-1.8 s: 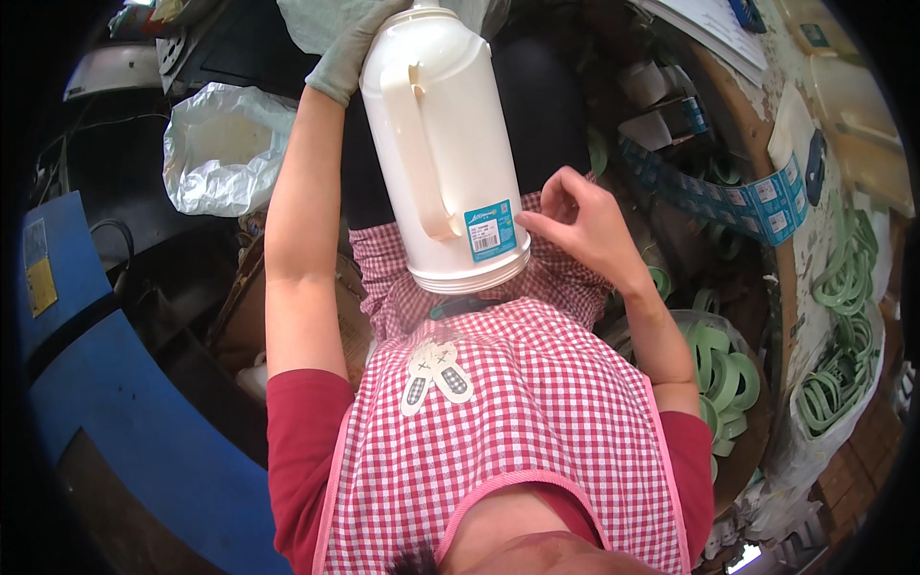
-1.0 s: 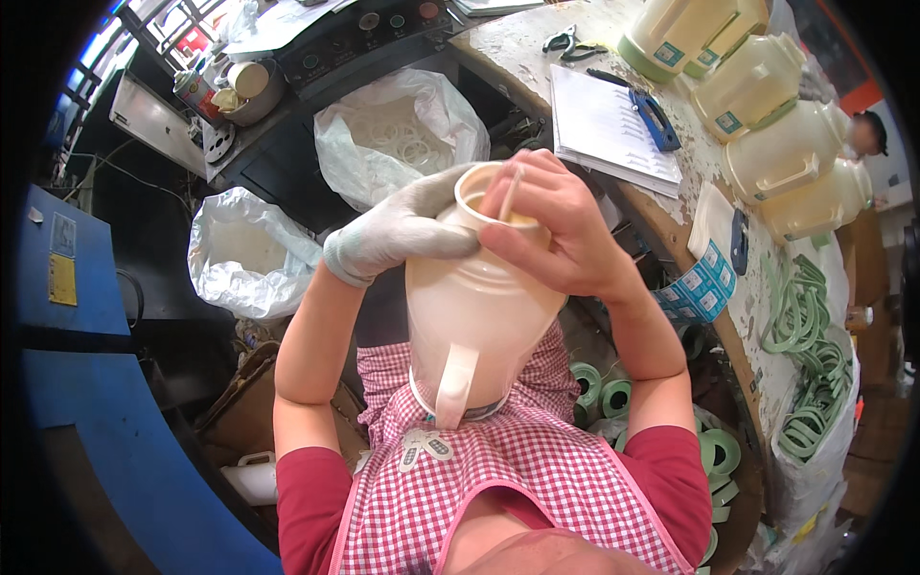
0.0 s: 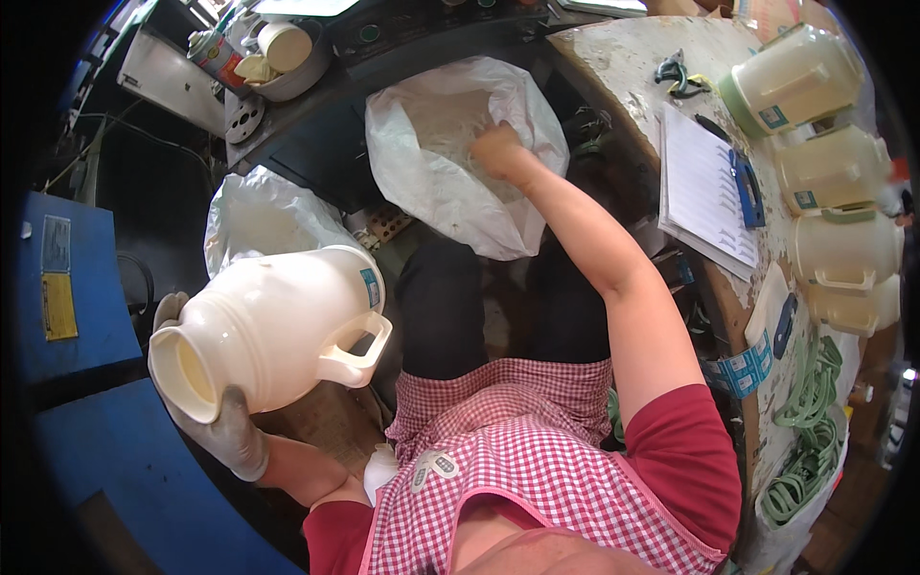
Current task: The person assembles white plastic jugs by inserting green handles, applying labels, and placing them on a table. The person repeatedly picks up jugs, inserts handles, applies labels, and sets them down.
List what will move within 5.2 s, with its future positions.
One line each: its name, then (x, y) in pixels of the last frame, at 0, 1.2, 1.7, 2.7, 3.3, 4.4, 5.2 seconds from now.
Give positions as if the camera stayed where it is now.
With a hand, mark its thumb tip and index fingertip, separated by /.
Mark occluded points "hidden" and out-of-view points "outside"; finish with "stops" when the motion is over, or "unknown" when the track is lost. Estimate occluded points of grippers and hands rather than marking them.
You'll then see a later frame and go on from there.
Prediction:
white plastic jug: (273, 328) (401, 372) (395, 367) (355, 483) (501, 300) (491, 319) (515, 324)
translucent sealing ring: hidden (536, 358) (449, 375) hidden hidden hidden hidden
clear logo sticker: hidden hidden hidden hidden hidden (729, 230) (522, 301)
black utility knife: (713, 129) (713, 129) (713, 129) (713, 129) (687, 109) hidden hidden
left hand: (234, 388)/(167, 311) (455, 383)/(414, 341) (472, 396)/(443, 343) (420, 475)/(297, 400) (437, 175)/(440, 175) (524, 177)/(499, 187) (499, 296)/(496, 295)
right hand: (489, 156)/(482, 152) (541, 393)/(510, 351) (469, 411)/(445, 396) (676, 318)/(681, 292) (685, 85)/(699, 98) (733, 230)/(738, 235) (543, 304)/(556, 303)

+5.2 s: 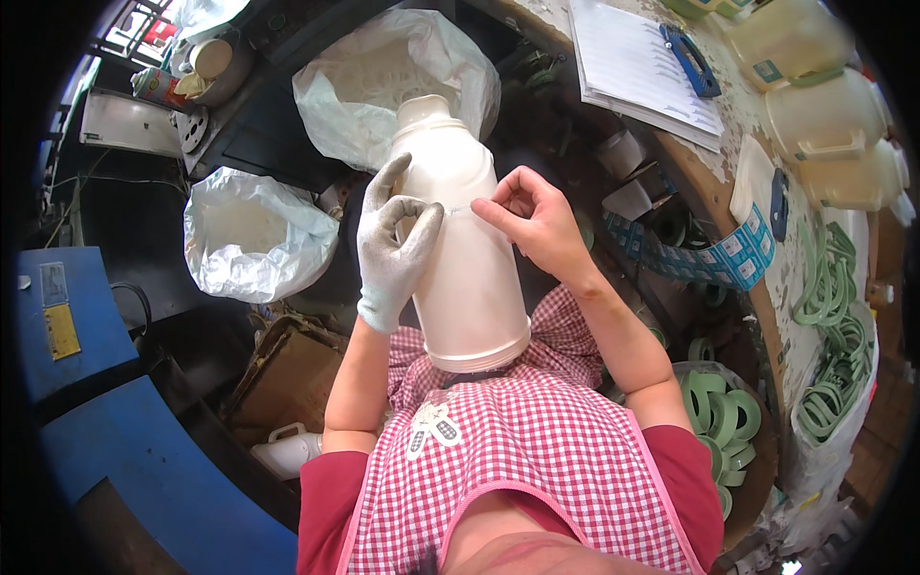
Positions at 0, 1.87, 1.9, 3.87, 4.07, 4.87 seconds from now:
white plastic jug: (457, 237) (314, 84) (299, 89) hidden hidden hidden
white plastic jug: hidden hidden hidden (442, 140) (546, 266) (459, 226)
left hand: (432, 212)/(430, 211) (267, 284)/(351, 225) (263, 285)/(343, 223) unknown

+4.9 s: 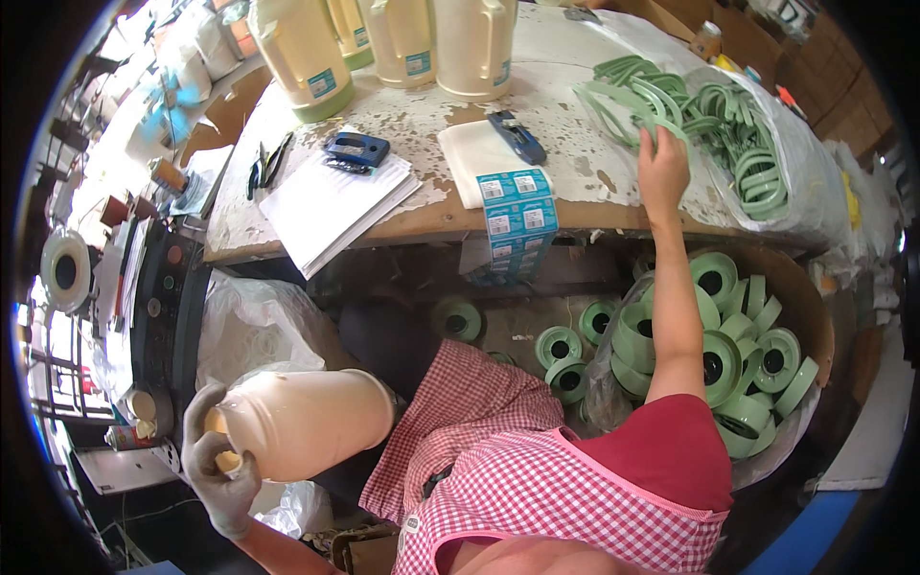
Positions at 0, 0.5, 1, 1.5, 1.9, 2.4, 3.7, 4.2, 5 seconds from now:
white plastic jug: (299, 424) (313, 448) (286, 453) (292, 453) (341, 408) (324, 445) hidden hidden (424, 52)
white plastic jug: outside outside outside outside outside outside outside outside (292, 505)
green plastic handle: (632, 103) (231, 333) (230, 378) (225, 370) (241, 377) (247, 374) hidden hidden hidden
left hand: (245, 459)/(232, 454) (191, 417)/(230, 370) (228, 456)/(232, 430) (233, 455)/(233, 436) (257, 432)/(253, 401) (249, 436)/(255, 412) (323, 557)/(327, 546) outside outside/(344, 551)
right hand: (639, 130)/(649, 126) (268, 339)/(265, 347) (254, 357)/(247, 358) (261, 349)/(254, 347) (273, 330)/(267, 334) (273, 340)/(269, 356) (490, 48)/(497, 37) (424, 84)/(427, 58) (294, 412)/(265, 376)

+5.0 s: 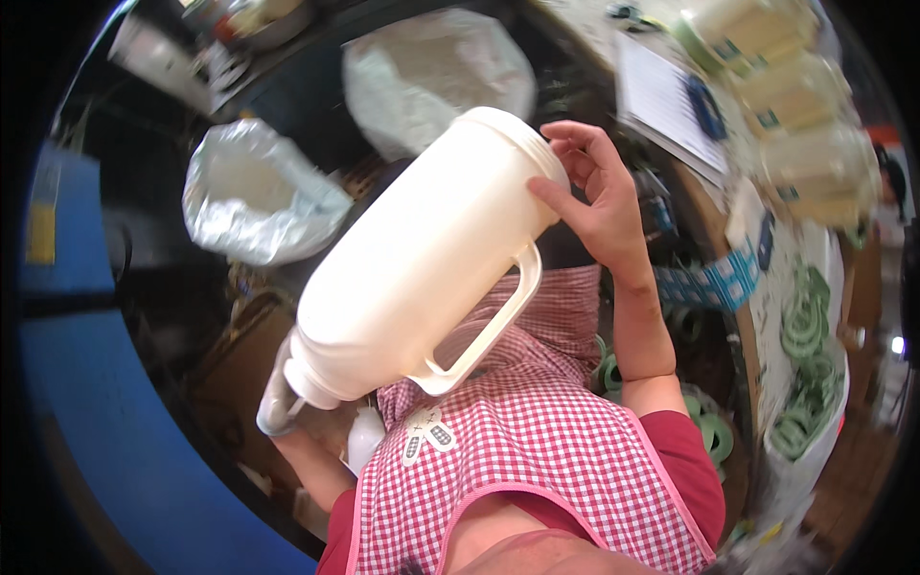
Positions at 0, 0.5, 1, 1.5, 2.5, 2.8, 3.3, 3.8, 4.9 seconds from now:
white plastic jug: (424, 259) (729, 256) (626, 251) (275, 229) (387, 204) (385, 228) (390, 219) (373, 239) (540, 252)
translucent sealing ring: hidden hidden hidden hidden (572, 160) (448, 235) hidden hidden hidden
left hand: (305, 379)/(299, 324) (489, 168)/(542, 86) (636, 236)/(648, 159) (121, 306)/(137, 153) (425, 246)/(374, 164) (449, 269)/(413, 184) (462, 276)/(429, 187) (370, 205)/(375, 118) (491, 124)/(497, 168)
right hand: (527, 183)/(545, 128) (669, 250)/(665, 178) (625, 223)/(646, 225) outside (571, 182)/(573, 175) (486, 278)/(442, 231) (457, 278)/(443, 270) (719, 278)/(700, 291) (745, 298)/(751, 299)

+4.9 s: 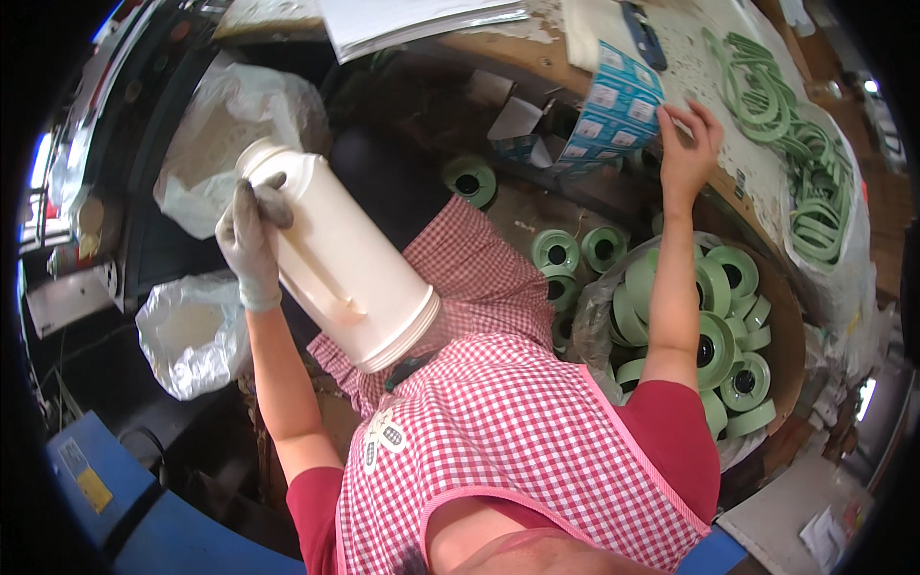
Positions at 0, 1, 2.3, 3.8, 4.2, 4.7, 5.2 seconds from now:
white plastic jug: (338, 256) (326, 271) (332, 255) (323, 251) (312, 255) (324, 253) (328, 251)
blue barcode label: (647, 112) (395, 310) hidden hidden hidden hidden hidden
clear logo sticker: hidden hidden hidden outside (291, 226) (295, 225) (290, 235)
black utility knife: hidden hidden hidden hidden hidden (330, 199) outside
left hand: (239, 184)/(274, 207) (234, 199)/(276, 227) (238, 158)/(236, 164) (368, 60)/(356, 22) (252, 255)/(266, 250) (281, 241)/(273, 256) (210, 198)/(200, 184)
right hand: (659, 112)/(666, 109) (394, 299)/(386, 265) outside outside (307, 212)/(332, 199) (307, 217)/(339, 188) outside

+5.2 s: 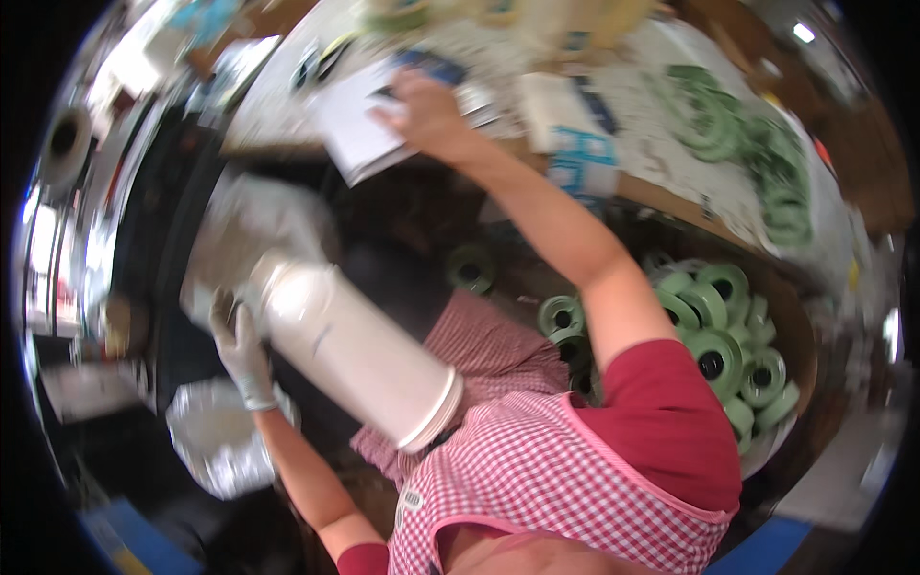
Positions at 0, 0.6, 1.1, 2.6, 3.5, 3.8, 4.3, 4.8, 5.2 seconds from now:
white plastic jug: hidden hidden hidden (303, 299) (283, 267) (277, 288) (353, 340) (326, 341) (329, 349)
white plastic jug: (359, 352) (287, 300) (223, 323) hidden hidden hidden hidden hidden hidden
green plastic handle: hidden hidden hidden hidden hidden hidden (735, 143) (746, 111) (297, 175)
black utility knife: (388, 95) (408, 96) stops
left hand: (244, 306)/(231, 293) (167, 443)/(159, 400) (284, 480)/(292, 406) unknown
right hand: (371, 112)/(395, 91) (390, 172)/(372, 182) unknown

